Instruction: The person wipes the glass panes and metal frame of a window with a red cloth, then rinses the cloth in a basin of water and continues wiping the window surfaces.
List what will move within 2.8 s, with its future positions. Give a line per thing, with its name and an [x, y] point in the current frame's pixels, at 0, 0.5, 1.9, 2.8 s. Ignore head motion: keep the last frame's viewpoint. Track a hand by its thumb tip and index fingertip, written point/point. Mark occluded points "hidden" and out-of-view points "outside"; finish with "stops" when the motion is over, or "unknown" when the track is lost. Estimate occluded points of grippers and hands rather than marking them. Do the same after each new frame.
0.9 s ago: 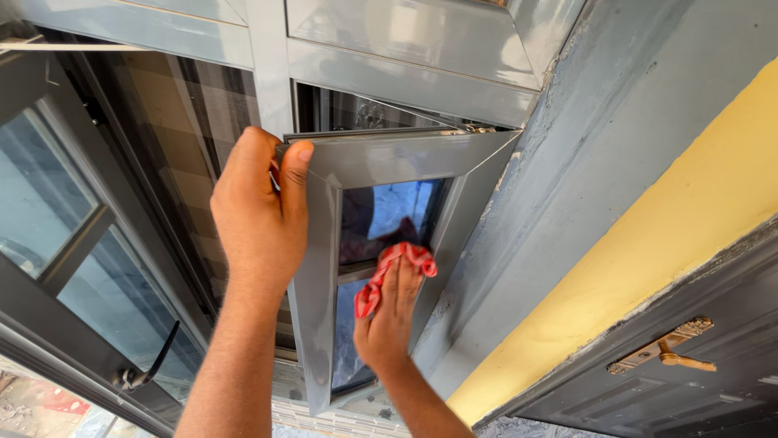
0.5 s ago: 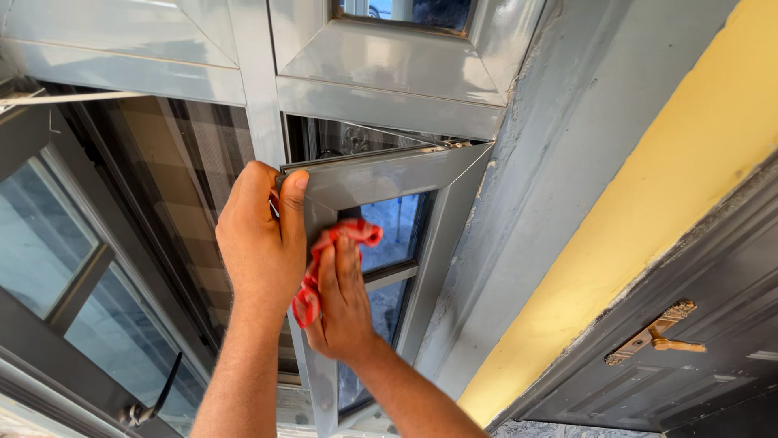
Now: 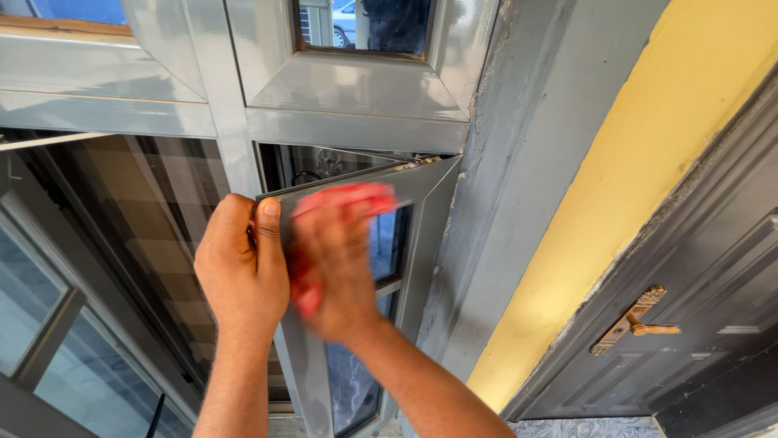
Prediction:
red cloth: [334, 225] [344, 187] [273, 222] [256, 227]
left hand: [271, 199]/[257, 231] [262, 197]/[252, 228] [255, 238]/[253, 247] [252, 240]/[244, 248]
right hand: [294, 267]/[313, 212] [311, 253]/[330, 177] [280, 225]/[277, 203] [271, 242]/[239, 212]

